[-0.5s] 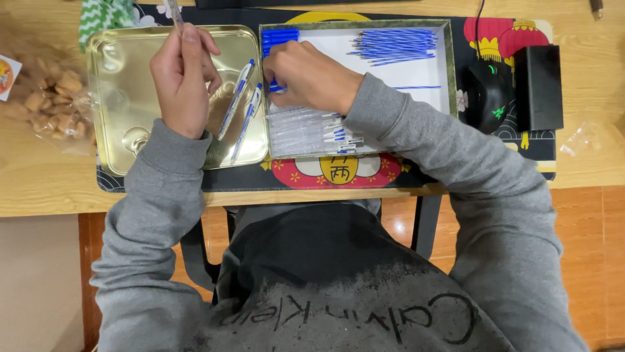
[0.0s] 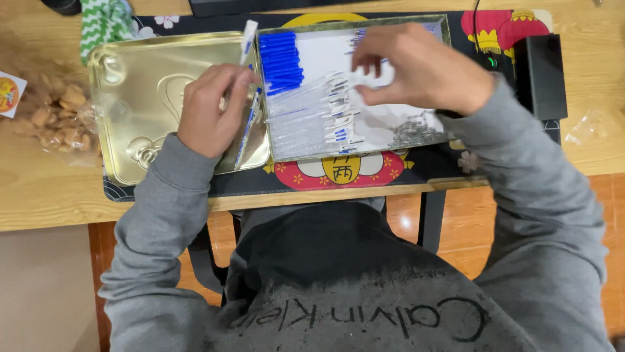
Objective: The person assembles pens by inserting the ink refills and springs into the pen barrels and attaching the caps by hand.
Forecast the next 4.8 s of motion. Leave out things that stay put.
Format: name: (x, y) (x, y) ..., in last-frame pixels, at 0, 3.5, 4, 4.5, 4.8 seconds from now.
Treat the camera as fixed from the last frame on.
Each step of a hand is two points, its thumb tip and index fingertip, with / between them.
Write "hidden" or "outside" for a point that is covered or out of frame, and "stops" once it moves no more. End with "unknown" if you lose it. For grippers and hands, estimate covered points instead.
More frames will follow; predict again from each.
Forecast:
left hand: (245, 74)/(256, 82) (309, 101)/(319, 79) (315, 99)/(321, 76) (306, 96)/(315, 78) (308, 96)/(316, 77)

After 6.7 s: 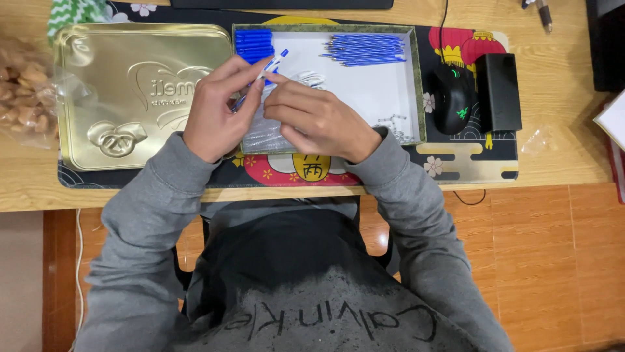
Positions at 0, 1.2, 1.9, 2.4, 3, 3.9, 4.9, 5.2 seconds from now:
clear pen with white and blue clip: (253, 86) (253, 72) (249, 96) (188, 68) (209, 83) (234, 79) (245, 81) (242, 77)
blue pen cap: (284, 54) (275, 42) (288, 26) (297, 14) (257, 38) hidden hidden hidden
thin blue ink refill: hidden hidden hidden hidden hidden hidden (366, 22) (386, 12)
left hand: (262, 79)/(276, 56) (257, 76)/(266, 41) (258, 90)/(268, 76) (187, 56)/(211, 77) (210, 69)/(202, 107) (203, 72)/(218, 75) (256, 83)/(263, 76) (252, 78)/(265, 76)
right hand: (281, 113)/(265, 115) (266, 118)/(260, 120) (275, 75)/(302, 89) (297, 15)/(297, 12) (247, 43)/(249, 31) (263, 86)/(254, 77) (400, 38)/(393, 32) (412, 29)/(409, 28)

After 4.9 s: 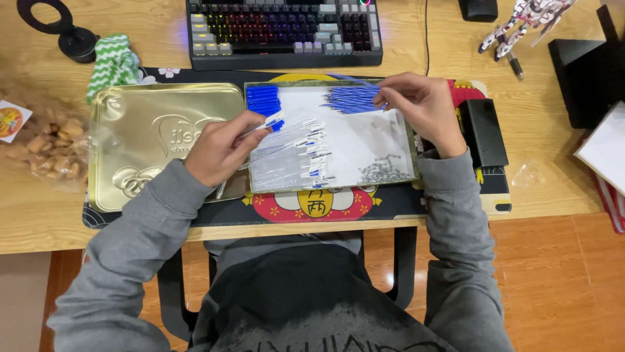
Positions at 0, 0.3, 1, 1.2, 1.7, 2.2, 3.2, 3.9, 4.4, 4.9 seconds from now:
clear pen with white and blue clip: (222, 188) (222, 188) (222, 188) (222, 188) (222, 188) (222, 188) (222, 188) (222, 188) (222, 188) (247, 121)
thin blue ink refill: (353, 81) (371, 72) (356, 114) (354, 114) hidden hidden hidden hidden hidden hidden
left hand: (262, 133)/(268, 127) (258, 130)/(269, 126) (257, 131)/(269, 132) (257, 132)/(268, 132) (288, 135)/(298, 138) (304, 142)/(299, 142) (286, 167)/(301, 145) (286, 171)/(317, 157) (266, 146)/(286, 128) (255, 134)/(248, 114)
right hand: (383, 93)/(377, 88) (393, 85)/(391, 84) (365, 120)/(360, 116) (361, 120)/(356, 117) (323, 148)/(312, 133) (329, 155)/(318, 140) (341, 149)/(336, 146) (319, 143)/(305, 135) (311, 149)/(301, 144) (309, 150)/(301, 150)

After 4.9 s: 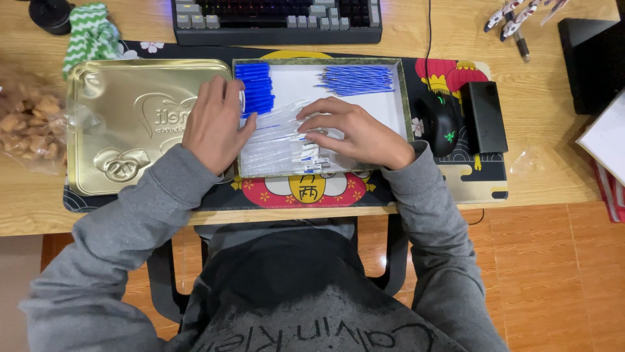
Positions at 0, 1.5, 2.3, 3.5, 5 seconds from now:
clear pen with white and blue clip: (241, 102) (239, 117) (209, 106) (281, 98) (279, 91)
blue pen cap: hidden hidden (227, 81) (296, 80) (295, 68)
left hand: (250, 116)/(242, 94) (256, 120)/(251, 118) (213, 104)/(215, 96) (275, 100)/(293, 77) (271, 92)/(290, 63)
right hand: (307, 135)/(299, 134) (315, 127)/(303, 129) (311, 125)/(299, 128) (276, 144)/(279, 143) (280, 143)/(286, 151)

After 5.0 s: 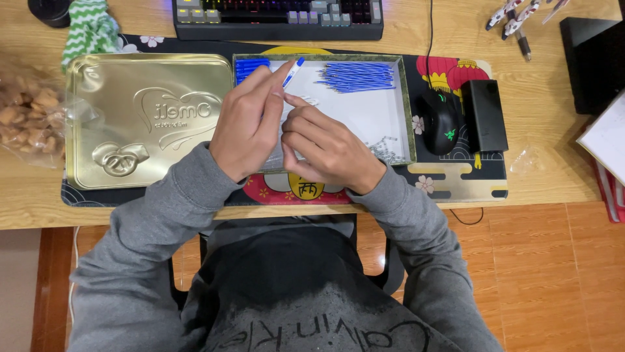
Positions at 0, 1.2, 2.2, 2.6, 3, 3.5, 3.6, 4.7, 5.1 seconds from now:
clear pen with white and blue clip: (283, 85) (250, 110) (202, 98) (233, 103) (244, 102) (233, 105) (238, 108) (254, 108) (265, 103)
blue pen cap: (300, 62) (272, 103) (254, 69) hidden hidden hidden hidden hidden hidden
thin blue ink refill: hidden hidden hidden hidden hidden (304, 93) (308, 96) (366, 66) hidden
left hand: (275, 86)/(294, 57) (251, 115)/(261, 102) (206, 96)/(200, 118) (223, 105)/(241, 93) (217, 95)/(243, 91) (251, 112)/(255, 96) (259, 111)/(264, 98) (275, 112)/(272, 100) (282, 107)/(287, 92)
right hand: (283, 138)/(289, 146) (274, 99)/(282, 118) (253, 76)/(253, 60) (253, 98)/(241, 93) (267, 109)/(260, 103) (336, 88)/(331, 87) (341, 89)/(335, 88) (391, 66)/(393, 62) (358, 90)/(352, 81)

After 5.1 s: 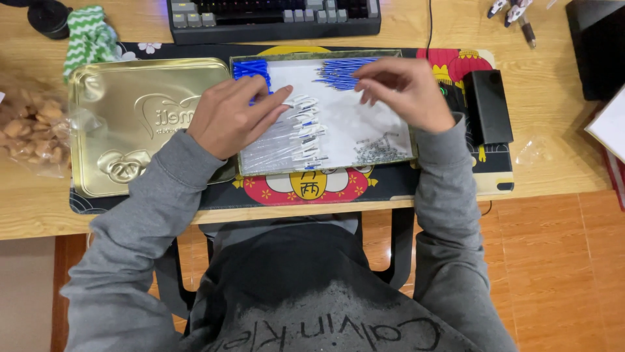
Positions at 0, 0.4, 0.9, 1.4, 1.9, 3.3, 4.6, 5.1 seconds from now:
clear pen with white and blue clip: (266, 102) (260, 86) (256, 97) hidden hidden hidden hidden hidden
left hand: (283, 105)/(287, 90) (318, 112)/(312, 109) (314, 123)/(309, 119) (289, 134)/(300, 117) (291, 126)/(286, 129) outside (100, 147)/(116, 147) (152, 128)/(165, 108)
right hand: (361, 85)/(354, 76) (326, 120)/(313, 110) (326, 130)/(313, 120) (381, 137)/(370, 137) (368, 91)/(368, 128) (584, 240)/(512, 163) unknown

